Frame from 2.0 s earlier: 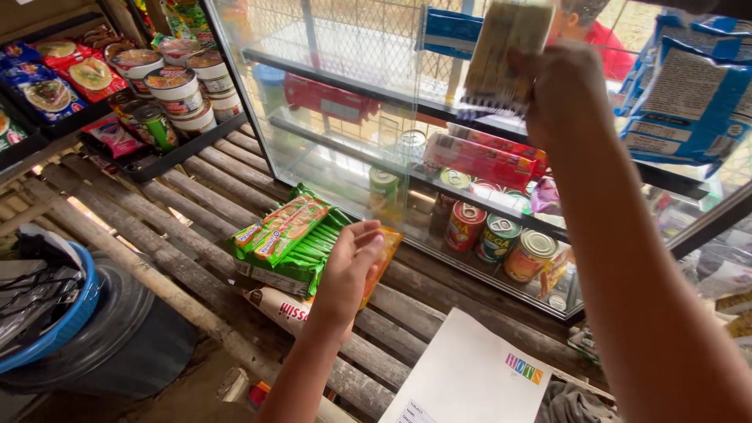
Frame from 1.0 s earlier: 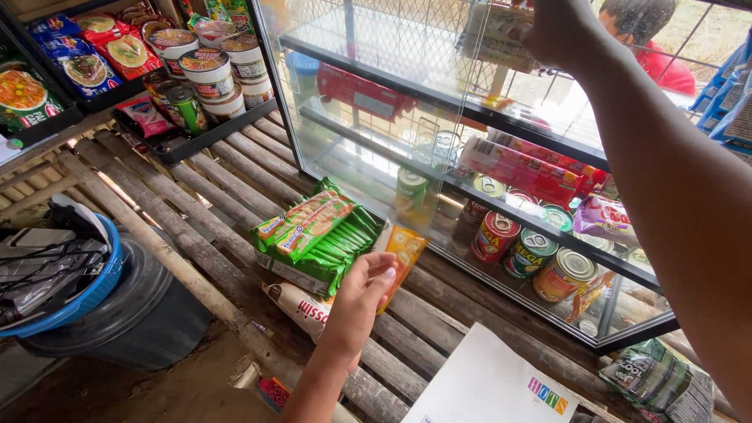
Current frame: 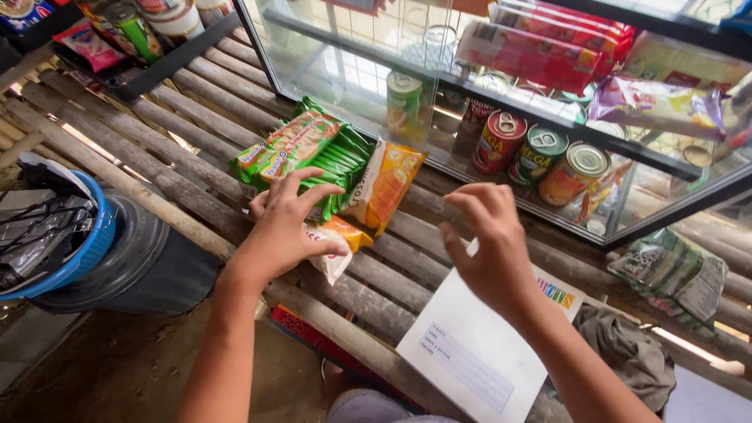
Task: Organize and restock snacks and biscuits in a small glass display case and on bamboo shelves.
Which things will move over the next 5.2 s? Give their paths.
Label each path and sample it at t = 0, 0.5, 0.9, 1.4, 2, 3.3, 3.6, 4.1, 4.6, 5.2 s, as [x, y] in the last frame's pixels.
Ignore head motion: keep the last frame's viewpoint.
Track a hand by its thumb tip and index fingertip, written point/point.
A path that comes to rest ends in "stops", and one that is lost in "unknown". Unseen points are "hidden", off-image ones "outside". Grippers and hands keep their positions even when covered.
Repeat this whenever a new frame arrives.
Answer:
white and orange Crossini pack: [333, 244] [319, 249] [360, 258] [493, 244] [549, 231] outside outside outside outside outside
white and orange Crossini pack: [383, 184] [383, 184] [383, 184] [395, 183] [410, 237] [426, 244] [434, 223] [435, 228] [436, 236] [439, 241]
left hand: [345, 245]/[337, 189] [327, 277]/[288, 190] [345, 295]/[338, 233] [406, 212]/[389, 182] [428, 229]/[386, 203] [393, 249]/[404, 210] [430, 251]/[405, 207] [434, 254]/[406, 217] [434, 263]/[408, 225] [436, 267]/[413, 227]
right hand: [448, 221]/[454, 198] [370, 316]/[374, 236] [394, 271]/[390, 236] [542, 228]/[520, 228] [603, 242]/[586, 218] outside outside outside outside outside

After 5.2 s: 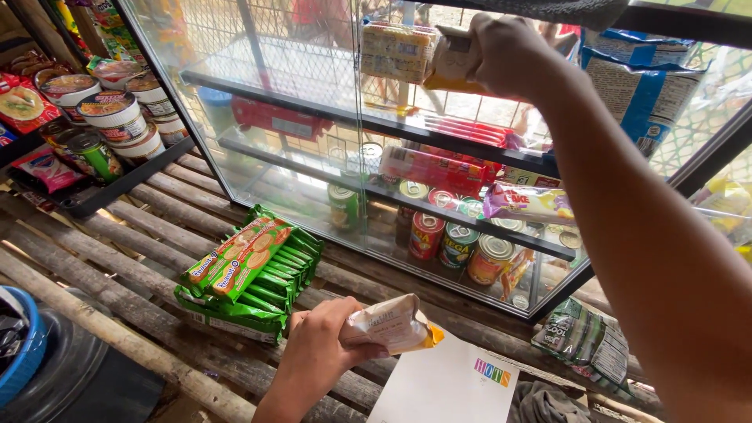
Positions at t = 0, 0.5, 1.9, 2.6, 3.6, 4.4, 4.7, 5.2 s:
white and orange Crossini pack: [468, 61] [492, 69] [534, 70] [545, 64] hidden [526, 42] stops
white and orange Crossini pack: [391, 325] [393, 327] [470, 100] [512, 88] [498, 82] [463, 66] stops
sliding glass door panel: [273, 115] [273, 115] [273, 115] [273, 115] [273, 115] [273, 115] [273, 115] [230, 102]
left hand: [387, 353]/[364, 316] [389, 352]/[367, 317] [441, 79]/[472, 53] [502, 70]/[492, 44] [495, 53]/[455, 5] [461, 124]/[404, 68] [291, 147]/[266, 113] [175, 159]/[158, 140]
right hand: [471, 80]/[480, 43] [494, 66]/[498, 34] [497, 56]/[492, 23] [506, 48]/[507, 28] [491, 41]/[496, 32] [483, 102]/[478, 71] [376, 151]/[385, 114] [305, 125]/[327, 119]

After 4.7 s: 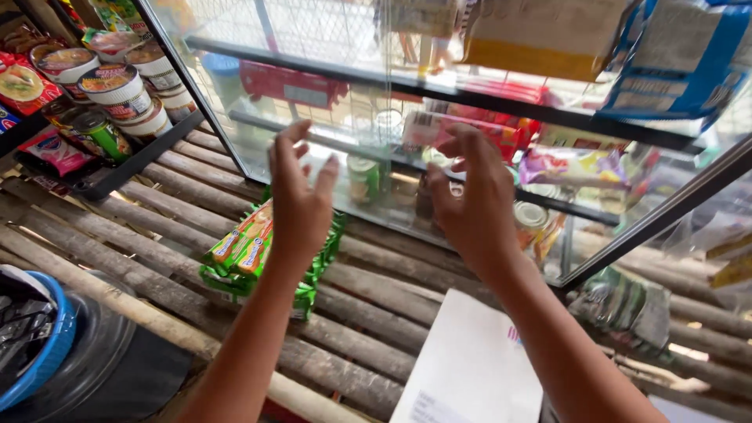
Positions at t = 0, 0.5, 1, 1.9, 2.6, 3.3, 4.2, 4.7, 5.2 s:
sliding glass door panel: [294, 100] [291, 110] [292, 139] [292, 123] [307, 132] [458, 167] [448, 214] stops
sliding glass door panel: [284, 96] [284, 96] [284, 96] [284, 119] [272, 121] [273, 122] [416, 152] [450, 158] [444, 210]
left hand: [341, 159]/[315, 123] [214, 167]/[198, 148] [222, 149]/[210, 130] [222, 153]/[194, 107] [220, 150]/[199, 108] [219, 140]/[206, 111] [321, 183]/[315, 138] [329, 193]/[336, 142] [264, 257]/[263, 201]
right hand: [432, 163]/[445, 126] [348, 133]/[371, 126] [366, 156]/[372, 155] [329, 147]/[364, 158] [364, 146]/[392, 136] [540, 212]/[543, 221] [325, 195]/[338, 165] [348, 208]/[356, 189] [275, 280]/[315, 239]

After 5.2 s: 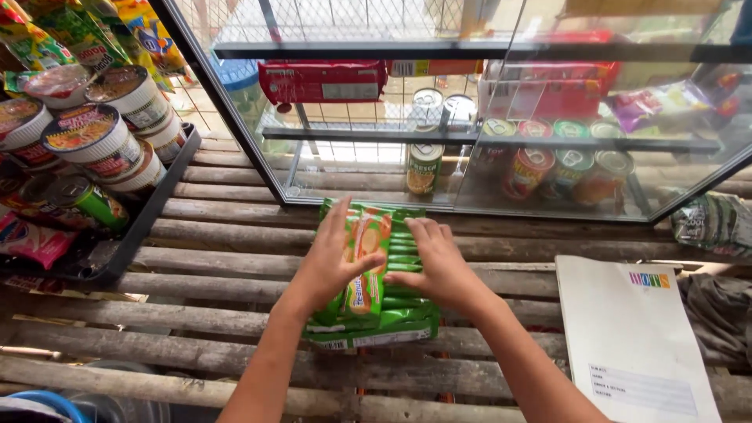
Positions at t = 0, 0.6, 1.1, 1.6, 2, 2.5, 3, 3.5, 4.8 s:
green peanut biscuit packet: [334, 276] [324, 252] [272, 254] [238, 288] stops
green peanut biscuit packet: [368, 261] [368, 261] [368, 261] [338, 251] [266, 254] [267, 271] stops
stack of green biscuit packets: [394, 233] [394, 233] [394, 233] [394, 233] [394, 233] [386, 259] [384, 256] [373, 248] [358, 209]
left hand: [380, 258]/[338, 195] [327, 291]/[296, 256] [281, 280]/[253, 264] [346, 282]/[327, 237] [287, 278]/[263, 245] [345, 255]/[327, 214] [337, 263]/[354, 213] [337, 258]/[352, 208] [339, 247]/[334, 195]
right hand: [390, 278]/[413, 217] [392, 280]/[415, 213] [393, 253]/[421, 205] [385, 264]/[403, 221] [384, 249]/[416, 203] [394, 265]/[409, 221] [403, 266]/[392, 218] [403, 256]/[389, 211] [392, 240]/[368, 183]

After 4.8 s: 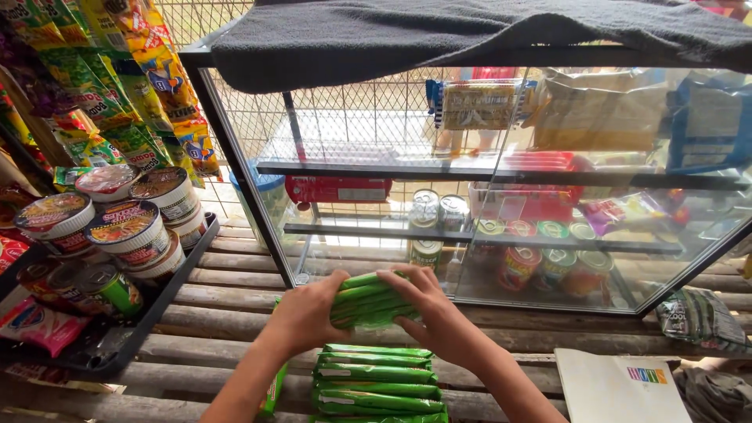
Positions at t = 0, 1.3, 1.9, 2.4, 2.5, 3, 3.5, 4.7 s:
stack of green biscuit packets: [371, 300] [350, 114] [349, 97] [347, 98] [349, 98] [330, 100] stops
stack of green biscuit packets: [376, 385] [376, 385] [376, 385] [376, 385] [376, 385] [376, 385] [386, 400] [381, 398]
left hand: [347, 332]/[344, 282] [348, 147]/[332, 84] [338, 115]/[333, 75] [338, 115]/[316, 74] [339, 117]/[315, 74] [342, 186]/[327, 134] outside/[391, 355] outside/[353, 361]
right hand: [398, 326]/[377, 274] [373, 129]/[373, 89] [391, 170]/[384, 143] [394, 191]/[394, 164] [394, 193]/[395, 167] [408, 276]/[409, 247] [400, 376]/[408, 344] outside/[402, 368]

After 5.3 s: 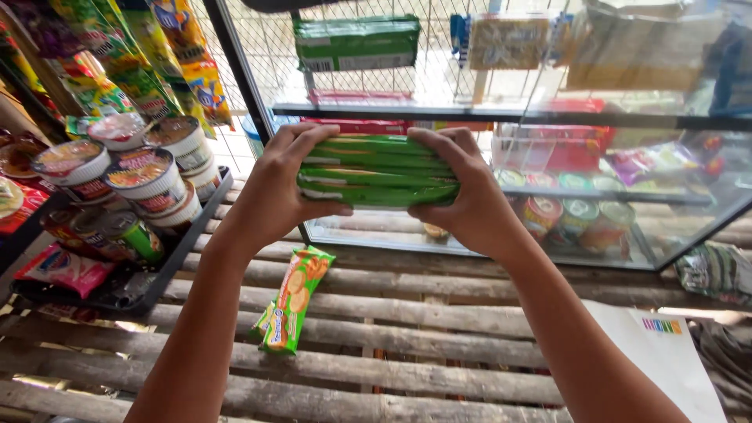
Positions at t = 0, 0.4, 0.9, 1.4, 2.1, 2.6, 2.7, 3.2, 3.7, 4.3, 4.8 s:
green peanut biscuit packet: [264, 324] [264, 324] [264, 324] [264, 324] [281, 294] [293, 274] [293, 275] [354, 215] [371, 82] [385, 22] [385, 24]
green peanut biscuit packet: [295, 298] [295, 298] [295, 298] [295, 298] [295, 298] [305, 281] [305, 283] [325, 230] [291, 93] [298, 36] [296, 36]
stack of green biscuit packets: [376, 172] [359, 84] [342, 72] [341, 71] [331, 86] stops
left hand: [349, 217]/[337, 133] [327, 122]/[314, 29] [290, 77]/[287, 41] [298, 94]/[305, 40] [317, 218]/[301, 187] [312, 308]/[278, 274] [312, 307]/[278, 281] [322, 239]/[333, 220] [275, 105]/[256, 88] [289, 24]/[288, 25] [289, 39]/[286, 35]
right hand: [409, 221]/[404, 141] [386, 123]/[397, 32] [355, 93]/[376, 33] [361, 93]/[401, 25] [389, 211]/[397, 181] [351, 318]/[358, 292] [344, 317]/[352, 293] [340, 246]/[339, 217] [378, 102]/[380, 76] [359, 33]/[381, 22] [357, 17]/[376, 24]

